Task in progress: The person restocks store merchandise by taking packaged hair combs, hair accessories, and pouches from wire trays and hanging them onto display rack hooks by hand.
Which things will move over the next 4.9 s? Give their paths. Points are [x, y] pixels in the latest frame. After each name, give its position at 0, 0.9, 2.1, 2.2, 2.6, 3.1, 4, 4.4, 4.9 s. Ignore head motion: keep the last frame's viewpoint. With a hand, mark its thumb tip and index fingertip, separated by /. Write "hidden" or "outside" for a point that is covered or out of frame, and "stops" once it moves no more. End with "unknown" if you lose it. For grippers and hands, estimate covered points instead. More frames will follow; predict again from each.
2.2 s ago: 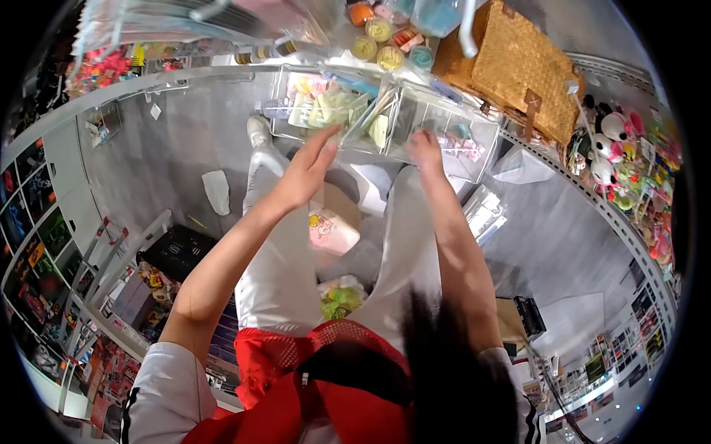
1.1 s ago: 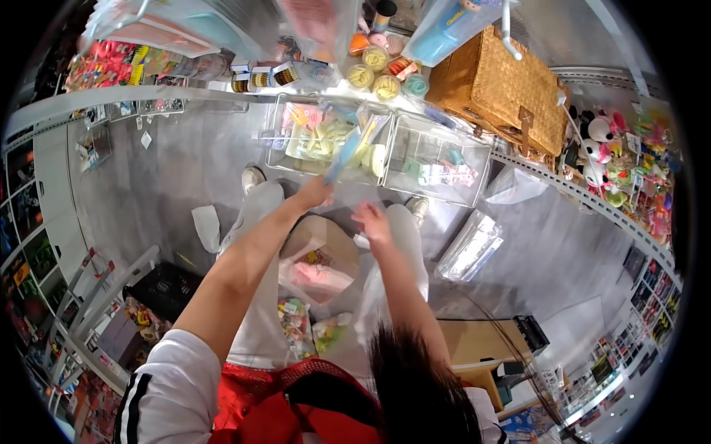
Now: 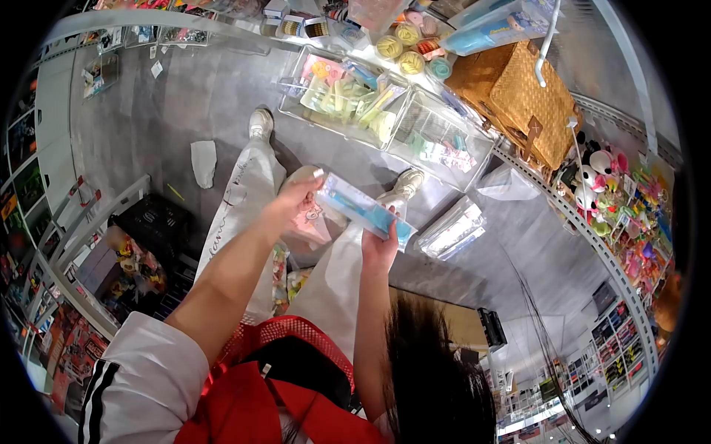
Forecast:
blue comb in clear packet: [364, 211] [284, 157] hidden hidden [282, 126] hidden hidden [299, 205] [301, 222]
blue comb in clear packet: [362, 75] [362, 75] [362, 75] [362, 75] [361, 76] [346, 73] [362, 108] [349, 193] [362, 235]
yellow comb in clear packet: [378, 107] [364, 103] [289, 113] [285, 112] [257, 105] [248, 113] [293, 150] [246, 171] [244, 182]
yellow comb in clear packet: hidden hidden hidden hidden hidden [292, 104] [306, 134] [261, 154] [260, 164]
left hand: [320, 180]/[320, 183] [283, 135]/[291, 132] [297, 121]/[300, 120] [295, 120]/[298, 118] [270, 110]/[275, 110] [260, 110]/[268, 111] [309, 161]/[317, 149] [264, 179]/[279, 170] [242, 191]/[280, 182]
right hand: [397, 222]/[397, 213] [363, 138]/[369, 128] [297, 152]/[309, 127] [295, 145]/[306, 124] [356, 82]/[368, 70] [340, 71]/[343, 64] [327, 108]/[340, 104] [327, 162]/[321, 159] [363, 219]/[414, 154]

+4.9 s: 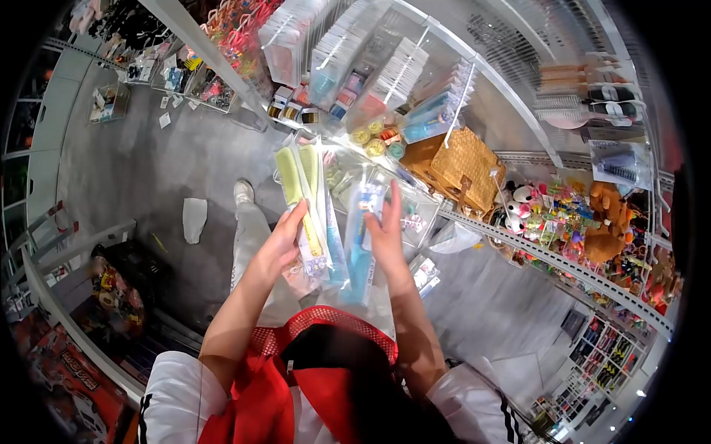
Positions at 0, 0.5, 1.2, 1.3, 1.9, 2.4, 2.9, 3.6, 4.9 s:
blue comb in clear packet: [331, 225] [353, 230] [343, 235] hidden hidden hidden hidden [310, 191] [325, 211]
blue comb in clear packet: [362, 239] [378, 229] [391, 244] [386, 243] [417, 187] [427, 142] [433, 123] stops
yellow comb in clear packet: [299, 200] [328, 188] [331, 189] [326, 188] [342, 184] [336, 180] [331, 195] [296, 208] [319, 188]
yellow comb in clear packet: [313, 189] [353, 170] [359, 171] [355, 174] [374, 170] [371, 168] [373, 186] [387, 224] [391, 228]
left hand: [302, 202]/[320, 202] [332, 191]/[349, 191] [348, 195]/[345, 195] [343, 197]/[339, 196] [358, 193]/[354, 193] [350, 195]/[348, 192] [342, 212]/[339, 205] [308, 205]/[311, 198] [330, 196]/[328, 193]
right hand: [370, 215]/[392, 184] [383, 211]/[400, 191] [394, 229]/[397, 213] [394, 227]/[404, 208] [422, 176]/[448, 155] [437, 133]/[464, 117] [362, 196]/[361, 193] [397, 236]/[391, 230] [388, 222]/[387, 215]

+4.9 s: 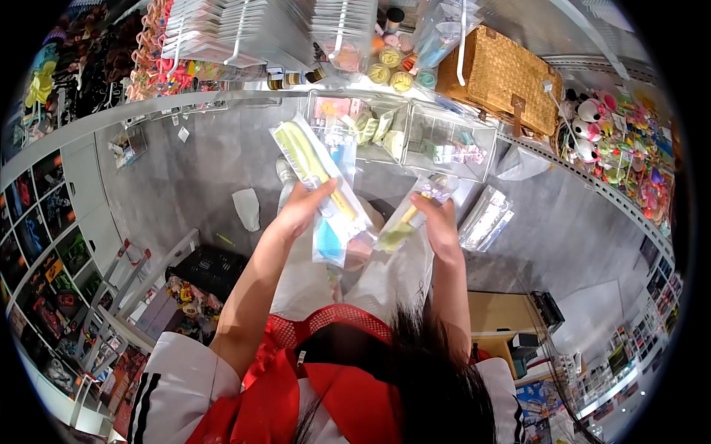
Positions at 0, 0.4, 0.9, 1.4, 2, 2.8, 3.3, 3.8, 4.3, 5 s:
blue comb in clear packet: [332, 205] [373, 181] [436, 145] [444, 46] [444, 46] hidden hidden hidden hidden hidden
yellow comb in clear packet: [320, 178] [341, 179] [315, 170] [315, 166] [318, 167] [341, 176] [346, 172] [414, 149] [437, 136] [474, 164]
yellow comb in clear packet: [413, 213] [393, 203] [458, 141] [451, 141] [459, 117] [440, 142] [444, 114] [460, 65] stops
left hand: [333, 184]/[336, 177] [357, 202]/[360, 187] [328, 177]/[337, 164] [323, 172]/[336, 162] [329, 175]/[340, 164] [340, 185]/[355, 183] [344, 181]/[358, 179] [407, 169]/[408, 149] [430, 139]/[432, 126] [396, 178]/[398, 165]
right hand: [414, 198]/[414, 186] [384, 188]/[384, 183] [433, 129]/[446, 115] [433, 122]/[443, 107] [437, 114]/[445, 103] [428, 114]/[432, 99] [428, 89]/[431, 83] [435, 140]/[461, 112] [453, 113]/[469, 85] [534, 177]/[547, 174]

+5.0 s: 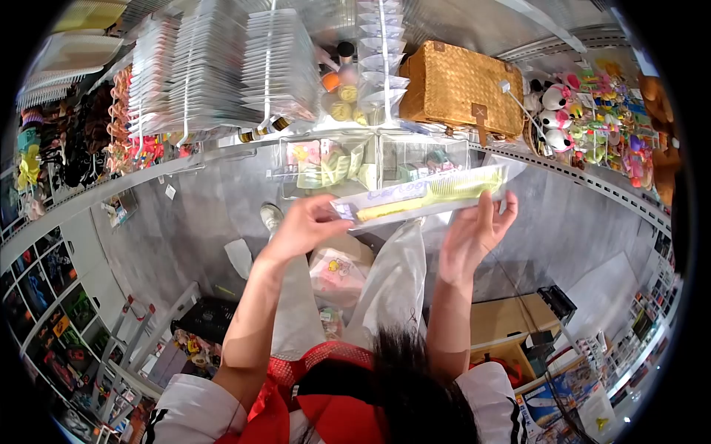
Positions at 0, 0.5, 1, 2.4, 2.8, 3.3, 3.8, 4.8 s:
yellow comb in clear packet: [422, 195] [382, 186] [396, 178] hidden hidden hidden hidden hidden
white hook of blue comb packets: [382, 55] [382, 55] [382, 55] [366, 28] [342, 30] [310, 46] [310, 46] [347, 39]
white hook of pink comb packets: [277, 64] [277, 64] [277, 64] [277, 64] [277, 64] [289, 57] [281, 60] [303, 77]
left hand: [349, 225]/[350, 211] [374, 173]/[371, 166] [387, 121]/[384, 131] [381, 107]/[397, 114] [362, 105]/[383, 117] [251, 118]/[280, 108] [246, 115]/[265, 114] [346, 106]/[364, 114]
right hand: [487, 194]/[504, 186] [366, 200]/[390, 161] [377, 164]/[402, 140] outside outside outside outside outside

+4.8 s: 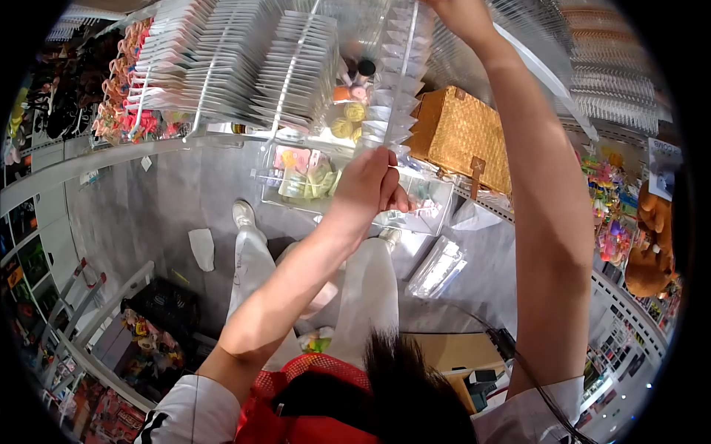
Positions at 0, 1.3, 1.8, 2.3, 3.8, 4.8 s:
white hook of pale yellow accessories: [308, 182] [306, 188] [304, 221] [365, 279] [481, 121] [485, 127]
left hand: [385, 154]/[400, 168] [261, 174]/[260, 168] [249, 190]/[256, 184] [348, 232]/[356, 214] [324, 272]/[335, 258] [118, 380]/[134, 355]
right hand: outside [321, 194]/[326, 194] [325, 234]/[327, 238] [368, 313]/[363, 311] [511, 134]/[508, 133] unknown

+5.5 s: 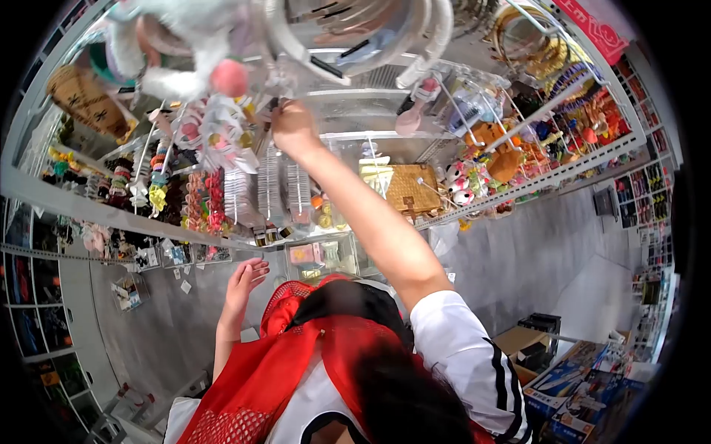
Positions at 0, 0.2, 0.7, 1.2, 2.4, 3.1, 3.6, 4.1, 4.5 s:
white hook of black and beige hairbrushes: [278, 91] [298, 91] [298, 91] [298, 91] [312, 75] [306, 74] hidden hidden hidden
white hook with pink hairbrush: [418, 105] [418, 105] [450, 101] [415, 83] [396, 102] [396, 102] hidden hidden hidden
left hand: [249, 265]/[260, 259] [301, 241]/[311, 237] [435, 60]/[433, 54] [382, 49]/[379, 46] [333, 117]/[328, 118] [304, 88]/[314, 83] [381, 275]/[385, 275] [335, 288]/[332, 289] [337, 261]/[330, 261]
right hand: [275, 109]/[277, 115] [380, 121]/[382, 106] [472, 125]/[467, 128] [416, 127]/[416, 122] [335, 124]/[339, 121] [404, 228]/[408, 218] [395, 234]/[392, 237] [354, 270]/[356, 267] [347, 266]/[347, 260]

